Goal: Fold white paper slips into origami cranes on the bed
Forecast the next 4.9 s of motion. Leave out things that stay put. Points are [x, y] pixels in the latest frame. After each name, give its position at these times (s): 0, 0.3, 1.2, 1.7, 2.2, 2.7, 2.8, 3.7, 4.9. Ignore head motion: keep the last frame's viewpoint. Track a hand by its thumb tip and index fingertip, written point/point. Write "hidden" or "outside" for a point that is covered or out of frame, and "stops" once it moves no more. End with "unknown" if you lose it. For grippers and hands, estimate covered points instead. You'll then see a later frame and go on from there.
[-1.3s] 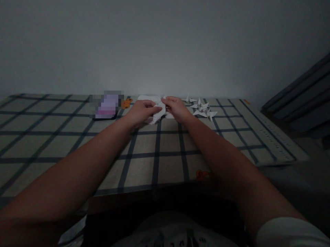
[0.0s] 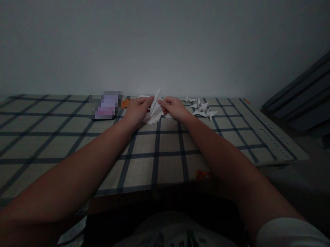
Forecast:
partly folded white paper crane: [156, 102] [157, 102] [153, 100] [152, 102] [161, 112] [163, 104] [162, 104] [156, 108] [158, 107]
left hand: [155, 97]/[155, 105] [159, 101]/[155, 109] [158, 101]/[154, 106] [152, 96]/[145, 105] [165, 112]/[160, 116] [162, 105]/[159, 112] [161, 104]/[159, 110] unknown
right hand: [157, 100]/[164, 107] [158, 99]/[163, 106] [155, 105]/[162, 112] [156, 107]/[158, 109] [154, 105]/[160, 107] [165, 89]/[166, 100] [165, 89]/[165, 98] [158, 105]/[159, 104] [159, 103]/[161, 105]

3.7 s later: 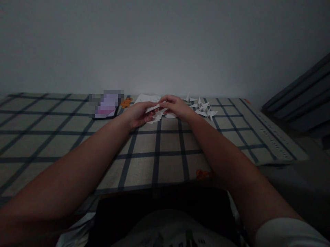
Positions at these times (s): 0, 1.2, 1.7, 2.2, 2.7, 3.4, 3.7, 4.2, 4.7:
right hand: [159, 105]/[159, 104] [160, 103]/[161, 104] [160, 102]/[163, 103] [160, 103]/[164, 103] [160, 102]/[164, 101] [159, 102]/[162, 105] [159, 102]/[163, 107] stops

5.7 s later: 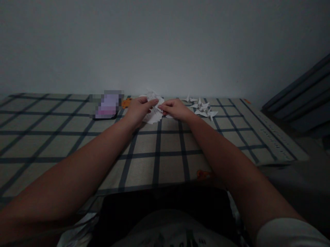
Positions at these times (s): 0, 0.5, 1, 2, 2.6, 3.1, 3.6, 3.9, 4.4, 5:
left hand: [159, 101]/[155, 104] [159, 101]/[153, 105] [156, 99]/[150, 105] [152, 93]/[148, 99] [155, 98]/[151, 103] [157, 101]/[156, 103] [158, 102]/[156, 105] stops
right hand: [157, 106]/[162, 112] [157, 105]/[161, 112] [159, 106]/[161, 111] [156, 107]/[159, 112] [161, 102]/[162, 98] [159, 105]/[159, 105] stops

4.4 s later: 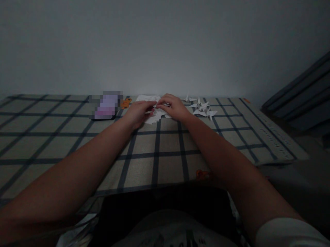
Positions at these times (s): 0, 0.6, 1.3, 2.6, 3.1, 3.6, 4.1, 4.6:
partly folded white paper crane: [156, 106] [156, 103] [157, 103] [156, 101] [154, 98] stops
left hand: [157, 102]/[155, 104] [158, 101]/[155, 105] [158, 103]/[155, 105] [158, 102]/[155, 100] [154, 100]/[149, 102] [155, 100]/[148, 104] [157, 101]/[152, 105] [155, 99]/[150, 105]
right hand: [156, 107]/[157, 107] [158, 103]/[158, 105] [158, 102]/[158, 103] [158, 101]/[162, 98] [158, 97]/[160, 102] [157, 101]/[161, 106] [158, 97]/[162, 107] [159, 102]/[162, 106]

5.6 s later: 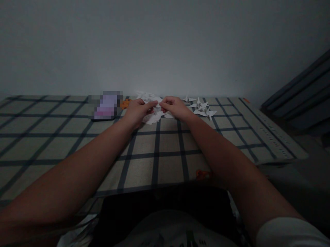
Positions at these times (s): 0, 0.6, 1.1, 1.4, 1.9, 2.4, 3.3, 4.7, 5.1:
right hand: [158, 103]/[162, 108] [157, 104]/[160, 109] [158, 103]/[161, 108] [157, 103]/[161, 110] [158, 105]/[159, 108] [159, 105]/[161, 108] [157, 105]/[161, 108] [158, 107]/[153, 102] [157, 108]/[156, 106]

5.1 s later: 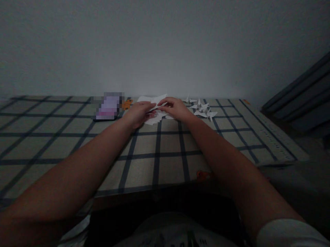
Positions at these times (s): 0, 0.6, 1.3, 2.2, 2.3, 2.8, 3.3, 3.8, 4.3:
left hand: [157, 105]/[154, 106] [159, 108]/[158, 109] [159, 110]/[156, 112] [161, 110]/[154, 114] [161, 109]/[154, 113] [160, 109]/[154, 112] [160, 108]/[155, 114] [160, 109]/[157, 114] [161, 110]/[159, 112]
right hand: [158, 109]/[157, 106] [161, 105]/[161, 106] [160, 106]/[163, 100] [160, 104]/[164, 109] stops

